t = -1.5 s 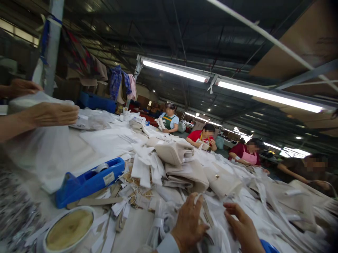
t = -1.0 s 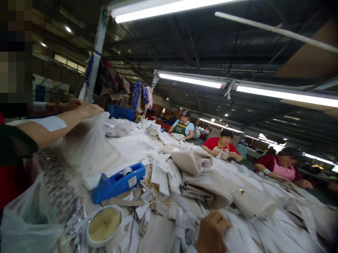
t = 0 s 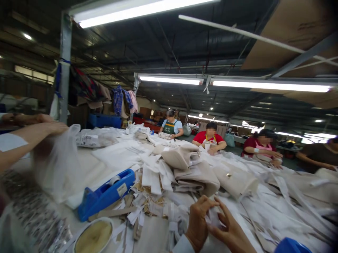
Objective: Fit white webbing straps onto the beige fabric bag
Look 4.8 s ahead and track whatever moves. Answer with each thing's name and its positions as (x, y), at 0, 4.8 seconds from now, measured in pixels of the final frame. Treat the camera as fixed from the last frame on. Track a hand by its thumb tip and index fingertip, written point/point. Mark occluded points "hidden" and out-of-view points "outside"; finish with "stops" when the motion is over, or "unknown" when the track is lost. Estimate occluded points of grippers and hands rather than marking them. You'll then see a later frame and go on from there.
thin white wrapping strip: (214, 218) (201, 233)
left hand: (214, 211)/(223, 208) (189, 203)/(189, 195)

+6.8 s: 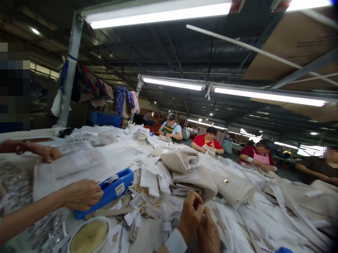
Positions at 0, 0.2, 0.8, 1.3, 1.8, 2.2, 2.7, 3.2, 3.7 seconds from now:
thin white wrapping strip: (203, 214) (201, 212) (205, 204) (204, 206) outside outside outside outside outside
left hand: (200, 208)/(200, 207) (194, 195)/(196, 202) (199, 206)/(198, 207) (193, 202)/(196, 199) (196, 208)/(204, 217) (200, 229)/(205, 231) (199, 230)/(203, 232) (200, 231)/(203, 233) (205, 220)/(209, 223)
right hand: (197, 216)/(197, 210) (199, 214)/(200, 208) (204, 206)/(207, 198) (198, 210)/(195, 210) outside/(193, 250) outside outside outside outside

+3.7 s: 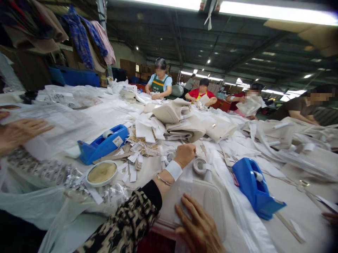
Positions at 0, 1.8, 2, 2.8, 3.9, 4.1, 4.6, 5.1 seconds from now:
beige fabric bag: (193, 206) (188, 217) (189, 211) (180, 201) (188, 202) (188, 201) (190, 198) (197, 200)
thin white wrapping strip: (185, 188) (180, 247) (191, 237) (188, 198) (185, 197) (185, 199) (186, 195) (186, 193)
left hand: (192, 151)/(195, 153) (183, 223)/(190, 208) (183, 222)/(190, 207) (183, 217)/(188, 192) (190, 200)/(190, 182) (190, 199)/(191, 181) (187, 196)/(191, 182) (184, 192)/(192, 181)

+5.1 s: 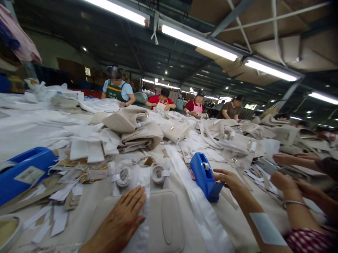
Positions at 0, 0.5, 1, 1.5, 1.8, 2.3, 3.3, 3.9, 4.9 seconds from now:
beige fabric bag: (145, 223) (148, 220) (143, 229) (145, 229) (144, 231) (144, 227) (145, 225) (143, 230) (137, 228)
thin white wrapping strip: (142, 214) (144, 211) (141, 221) (141, 223) (140, 225) (141, 224) (141, 219) (140, 223) (141, 218)
left hand: (140, 213)/(148, 197) (143, 213)/(149, 196) (141, 214)/(148, 197) (142, 222)/(146, 199) (142, 223)/(146, 199) (145, 220)/(147, 200) (143, 221)/(148, 199) (142, 221)/(147, 200) (115, 212)/(106, 193)
right hand: (213, 174)/(212, 171) (229, 188)/(229, 186) (222, 203)/(223, 204) (148, 181)/(147, 186) (142, 175)/(145, 180) (142, 172)/(141, 176) (152, 166)/(146, 167) (160, 183)/(163, 169) (163, 198)/(170, 186)

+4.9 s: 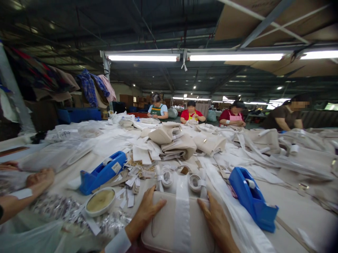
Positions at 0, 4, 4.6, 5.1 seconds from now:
beige fabric bag: (180, 221) hidden (176, 209) (203, 218)
thin white wrapping strip: (182, 214) hidden (179, 188) (187, 184)
white foam strip: hidden (150, 136) (212, 176) (245, 220)
right hand: (201, 201)/(208, 194) (156, 143)/(154, 143) (205, 156)/(204, 159) (237, 203)/(233, 195)

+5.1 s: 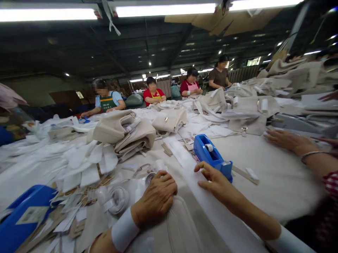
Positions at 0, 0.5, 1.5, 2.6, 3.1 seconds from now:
beige fabric bag: (164, 228) (166, 216) (161, 239) (162, 237) (150, 216)
thin white wrapping strip: (138, 193) (143, 187) (144, 242) (141, 243) (139, 193)
white foam strip: (209, 195) (210, 186) (210, 186) (210, 186) hidden
left hand: (172, 197)/(176, 200) (171, 192)/(175, 197) (175, 193)/(178, 199) (180, 196)/(177, 200) (183, 205)/(177, 201)
right hand: (199, 183)/(194, 174) (185, 194)/(169, 186) (226, 225)/(199, 210) (189, 224)/(196, 221) (178, 211)/(185, 206)

